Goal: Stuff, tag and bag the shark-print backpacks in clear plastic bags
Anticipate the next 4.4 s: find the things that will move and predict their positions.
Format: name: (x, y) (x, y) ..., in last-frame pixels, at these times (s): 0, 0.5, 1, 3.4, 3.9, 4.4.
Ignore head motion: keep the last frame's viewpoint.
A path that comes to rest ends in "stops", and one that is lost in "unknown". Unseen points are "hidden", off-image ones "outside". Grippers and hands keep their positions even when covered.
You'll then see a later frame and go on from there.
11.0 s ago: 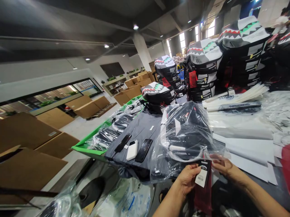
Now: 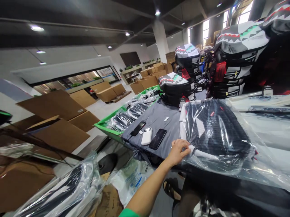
black and white shark-print backpack: (215, 131) (214, 131) (212, 127) (52, 194) (52, 194) hidden
clear plastic bag: (220, 140) (219, 139) (215, 135) (54, 195) (54, 195) hidden
black and white shark-print backpack: (175, 83) (175, 83) (175, 83) (175, 83) (188, 106) (208, 139)

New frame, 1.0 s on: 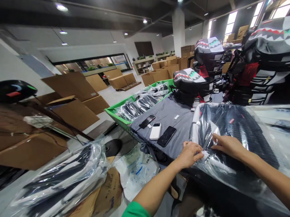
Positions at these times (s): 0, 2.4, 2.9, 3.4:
black and white shark-print backpack: (233, 139) (65, 167) (65, 167) hidden
clear plastic bag: (236, 148) (67, 169) (67, 169) hidden
black and white shark-print backpack: (190, 80) (190, 80) (201, 107) (217, 147)

